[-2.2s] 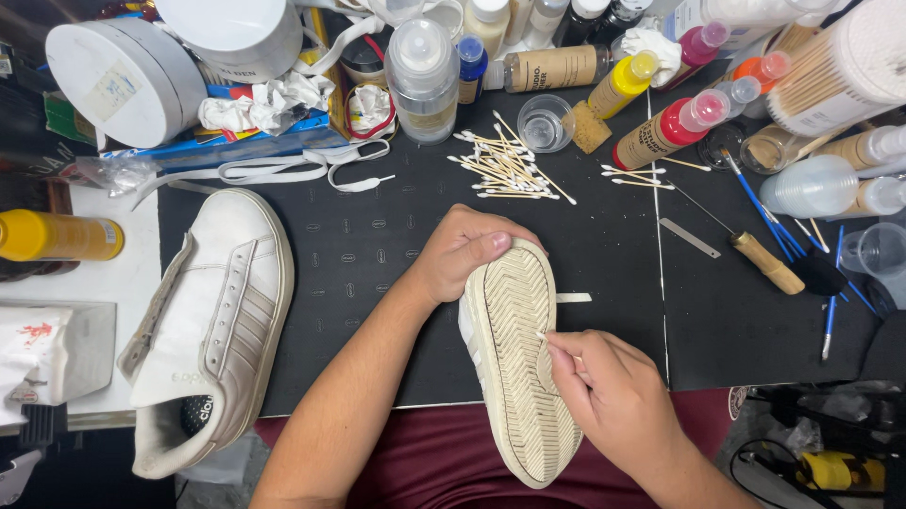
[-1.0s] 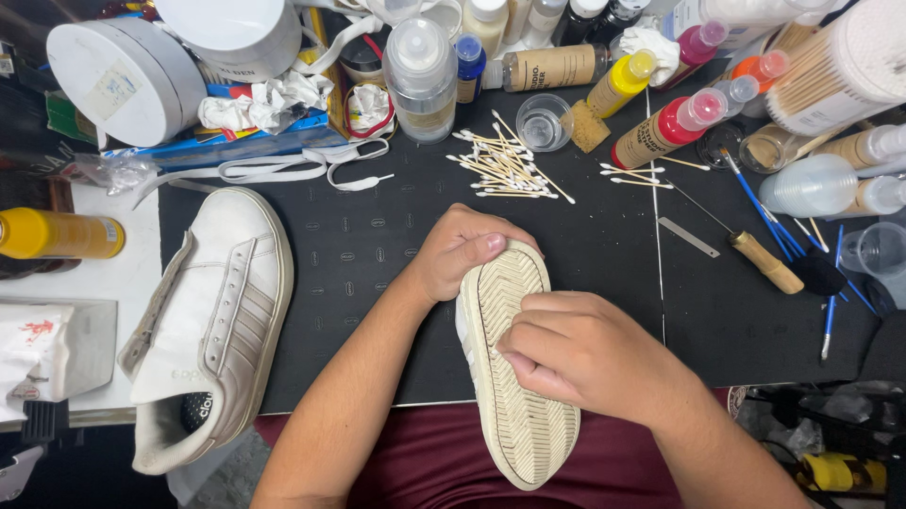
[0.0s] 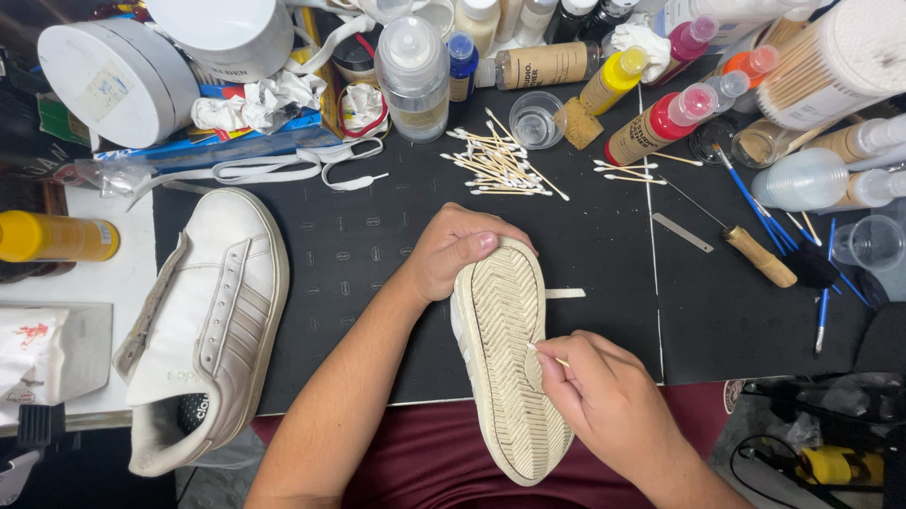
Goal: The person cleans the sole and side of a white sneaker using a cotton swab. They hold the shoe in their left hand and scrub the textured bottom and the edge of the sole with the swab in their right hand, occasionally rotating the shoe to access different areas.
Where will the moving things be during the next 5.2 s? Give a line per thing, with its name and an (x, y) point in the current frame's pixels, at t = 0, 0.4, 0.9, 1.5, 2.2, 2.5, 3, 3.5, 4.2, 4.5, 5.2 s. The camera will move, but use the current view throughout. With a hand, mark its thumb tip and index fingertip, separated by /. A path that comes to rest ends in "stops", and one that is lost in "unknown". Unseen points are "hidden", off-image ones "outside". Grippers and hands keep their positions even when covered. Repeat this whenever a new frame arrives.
white sneaker with cream herringbone sole: (510, 359) (506, 359) (503, 361) (509, 362) (506, 360) (505, 357) (494, 349) (496, 348) stops
wooden cotton swab: (555, 358) (528, 349) (542, 358) (558, 369) (512, 378) (572, 303) (568, 247) (563, 193) (536, 364) (523, 360) (580, 296)
left hand: (497, 237)/(528, 251) (495, 232)/(526, 249) (496, 234)/(522, 252) (503, 236)/(527, 249) (499, 232)/(525, 248) (492, 232)/(519, 246) (469, 225)/(501, 233) (470, 224)/(502, 232) stops
right hand: (541, 367)/(543, 349) (522, 358)/(520, 338) (502, 374)/(496, 359) (544, 373)/(542, 359) (508, 389)/(508, 378) (553, 305)/(548, 292) (534, 114)/(548, 114) (553, 195)/(544, 172) (536, 373)/(534, 355) (526, 370)/(523, 351) (569, 301)/(569, 286)

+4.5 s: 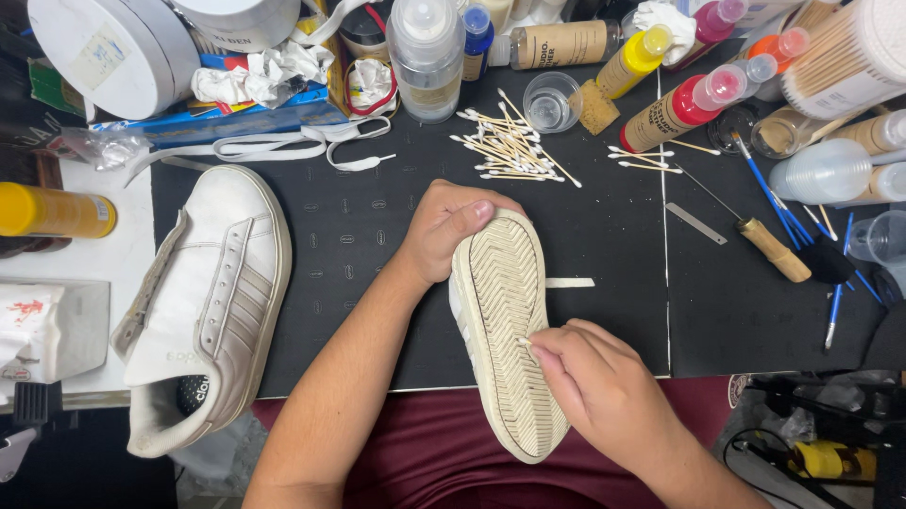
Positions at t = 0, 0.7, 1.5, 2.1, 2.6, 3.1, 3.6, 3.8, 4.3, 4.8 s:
white sneaker with cream herringbone sole: (510, 334) (512, 336) (515, 334) (470, 280) (477, 278) (486, 278) (503, 258) stops
wooden cotton swab: (535, 346) (593, 283) (582, 270) hidden hidden hidden hidden hidden hidden hidden
left hand: (490, 202)/(522, 220) (490, 209)/(519, 222) (554, 400)/(443, 304) (465, 340)/(453, 228) (477, 330)/(474, 225) (495, 321)/(487, 208) (509, 323)/(504, 216) (512, 325)/(504, 224) (514, 329)/(507, 231) (518, 332)/(513, 234)
right hand: (537, 357)/(536, 338) (582, 289)/(583, 273) (593, 288)/(602, 287) (553, 291)/(552, 273) (518, 281)/(516, 268) (532, 288)/(526, 269) (540, 287)/(538, 267) (543, 288)/(541, 271) stops

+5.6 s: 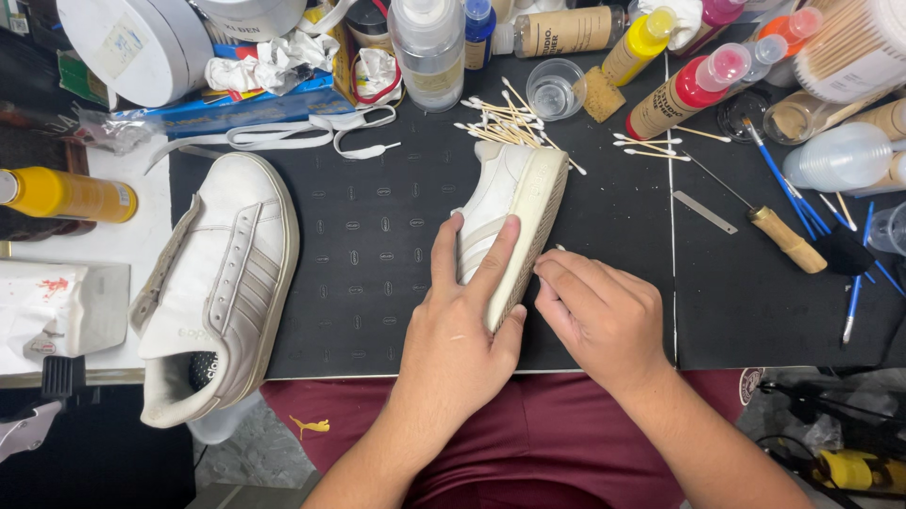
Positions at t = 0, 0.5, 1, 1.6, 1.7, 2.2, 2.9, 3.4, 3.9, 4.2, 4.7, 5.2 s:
white sneaker with cream herringbone sole: (507, 240) (506, 241) (505, 240) (504, 243) (503, 240) (504, 240) (503, 239) (506, 242) (459, 268) (479, 264) (467, 264) (470, 267)
left hand: (515, 317)/(514, 217) (513, 316)/(512, 217) (516, 314)/(518, 215) (512, 318)/(513, 218) (513, 317)/(512, 216) (512, 319)/(512, 219) (511, 317)/(512, 217) (515, 319)/(515, 223) (459, 315)/(415, 232) (470, 313)/(428, 217) (430, 311)/(404, 167) (438, 282)/(441, 144)
right hand: (545, 275)/(543, 262) (547, 273)/(545, 260) (546, 280)/(541, 268) (547, 277)/(545, 266) (547, 276)/(544, 265) (545, 277)/(543, 266) (546, 275)/(541, 262) (547, 284)/(546, 274) (559, 273)/(559, 266) (553, 277)/(552, 270) (548, 290)/(546, 286) (534, 314)/(531, 306)

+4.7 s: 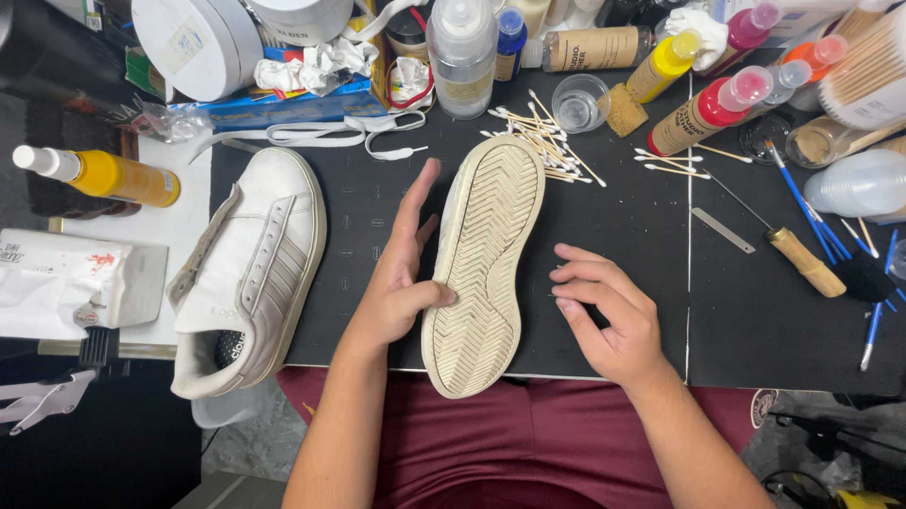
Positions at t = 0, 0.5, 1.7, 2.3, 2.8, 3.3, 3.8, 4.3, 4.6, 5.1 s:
white sneaker with cream herringbone sole: (484, 264) (487, 267) (448, 254) (445, 250) (445, 256) (445, 256) (454, 256) stops
wooden cotton swab: (575, 294) (568, 299) (583, 272) (687, 154) (680, 164) (676, 164) hidden hidden hidden hidden
wooden cotton swab: hidden hidden (669, 165) (669, 165) (669, 165) (654, 178) (619, 131) (578, 104) (583, 105) (532, 236)
left hand: (447, 307)/(430, 168) (455, 279)/(466, 148) (417, 151)/(473, 132) (420, 145)/(476, 131) (433, 150)/(486, 135) (433, 155)/(485, 136) (440, 154)/(492, 133) stops
right hand: (561, 294)/(560, 290) (546, 317)/(544, 309) (583, 288)/(590, 276) (679, 170)/(689, 153) (685, 178)/(696, 179) (670, 194)/(684, 187) (634, 154)/(648, 133) (583, 107)/(592, 108) (575, 109)/(586, 102) (526, 249)/(541, 234)

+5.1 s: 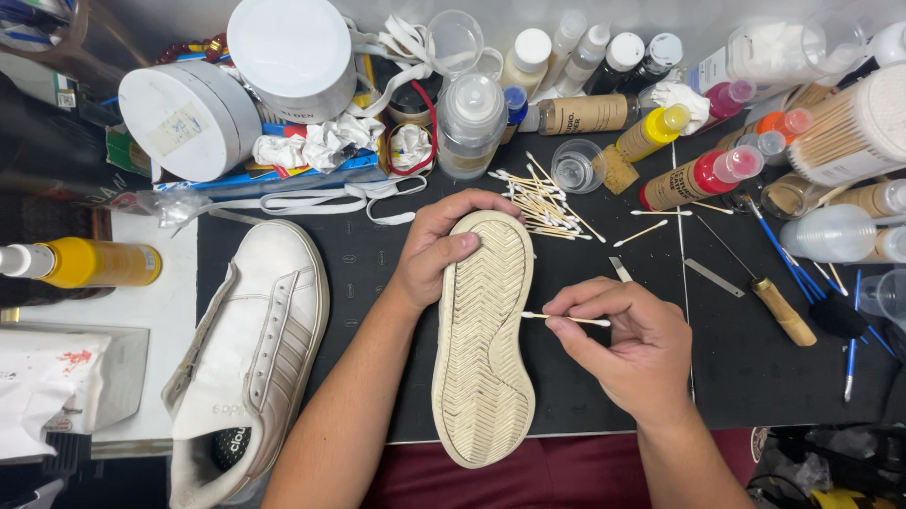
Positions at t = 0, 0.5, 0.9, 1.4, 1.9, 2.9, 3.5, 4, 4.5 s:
wooden cotton swab: (566, 318) (544, 320) (556, 310) (564, 298) (599, 163) (548, 311) (535, 319) stops
right hand: (557, 327)/(575, 317) (540, 325)/(554, 314) (550, 314)/(561, 304) (563, 300)/(564, 288) (591, 160)/(600, 162) (541, 322)/(539, 305) (533, 332)/(533, 317) stops

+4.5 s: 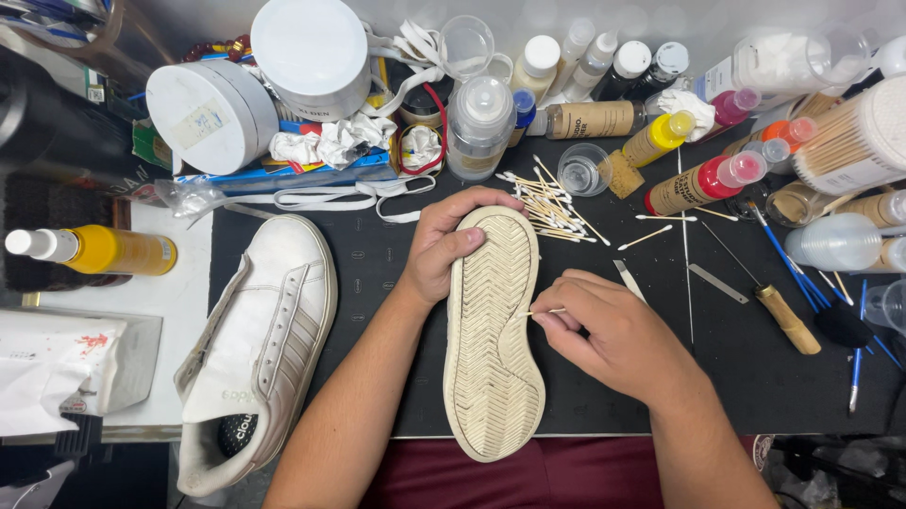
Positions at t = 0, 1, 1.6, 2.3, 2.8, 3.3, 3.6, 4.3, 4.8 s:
wooden cotton swab: (544, 312) (596, 161) (547, 318) (537, 325) (546, 326) (612, 241) (593, 174) (559, 327) (519, 332)
right hand: (534, 328)/(538, 315) (594, 162)/(599, 159) (549, 329)/(542, 314) (537, 334)/(531, 322) (539, 331)/(534, 317) (608, 248)/(606, 238) (587, 175)/(592, 175) (566, 336)/(555, 320) (530, 340)/(521, 325)

